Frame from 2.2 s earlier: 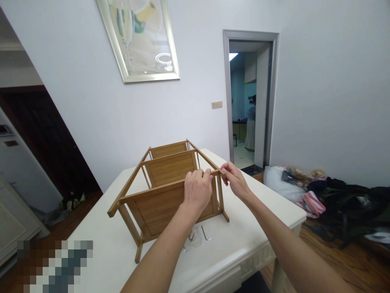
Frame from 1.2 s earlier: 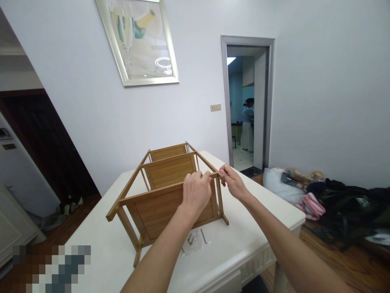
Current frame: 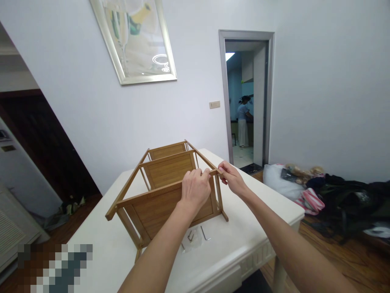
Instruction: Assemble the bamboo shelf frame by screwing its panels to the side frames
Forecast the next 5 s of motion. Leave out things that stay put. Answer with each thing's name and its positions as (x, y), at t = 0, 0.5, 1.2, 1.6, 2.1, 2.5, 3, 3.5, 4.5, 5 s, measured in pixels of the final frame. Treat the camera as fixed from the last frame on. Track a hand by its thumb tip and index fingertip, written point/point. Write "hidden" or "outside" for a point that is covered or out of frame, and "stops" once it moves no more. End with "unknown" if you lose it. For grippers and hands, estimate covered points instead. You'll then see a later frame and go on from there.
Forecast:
bamboo shelf frame: (169, 188) (169, 188) (169, 188) (170, 188) (173, 188) (176, 186) (178, 186) (177, 187) (178, 187) (180, 185)
left hand: (208, 175)/(208, 174) (208, 175)/(208, 175) (207, 178)/(208, 169) (185, 192)/(188, 178) (130, 233)/(116, 232) (159, 228)/(157, 222) (160, 227)/(156, 229) (159, 228)/(158, 225) (154, 222)/(157, 220) (160, 230)/(160, 217)
right hand: (219, 167)/(220, 173) (218, 168)/(220, 173) (222, 168)/(221, 176) (218, 198)/(220, 192) (214, 208)/(214, 200) (221, 200)/(218, 198) (223, 199)/(221, 200) (223, 200)/(222, 202) (220, 201)/(222, 204) (220, 205)/(221, 206)

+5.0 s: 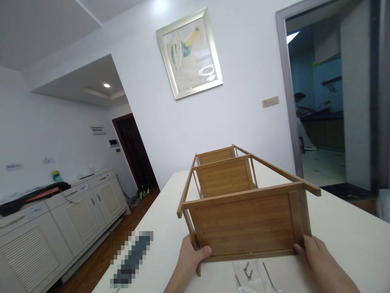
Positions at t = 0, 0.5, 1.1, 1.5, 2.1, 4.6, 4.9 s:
small metal screw: hidden hidden hidden (250, 274) (248, 273) (179, 207) (179, 206)
left hand: (210, 249)/(209, 232) (204, 244)/(188, 228) (241, 276)/(252, 279) (247, 281)/(255, 285) (245, 274)/(251, 280) (174, 209)/(179, 207) (174, 207)/(180, 207)
right hand: (295, 244)/(298, 246) (299, 246)/(302, 252) (300, 248)/(301, 252) (301, 248)/(302, 253) (300, 246)/(301, 251) (295, 245)/(303, 255) (295, 246)/(303, 254)

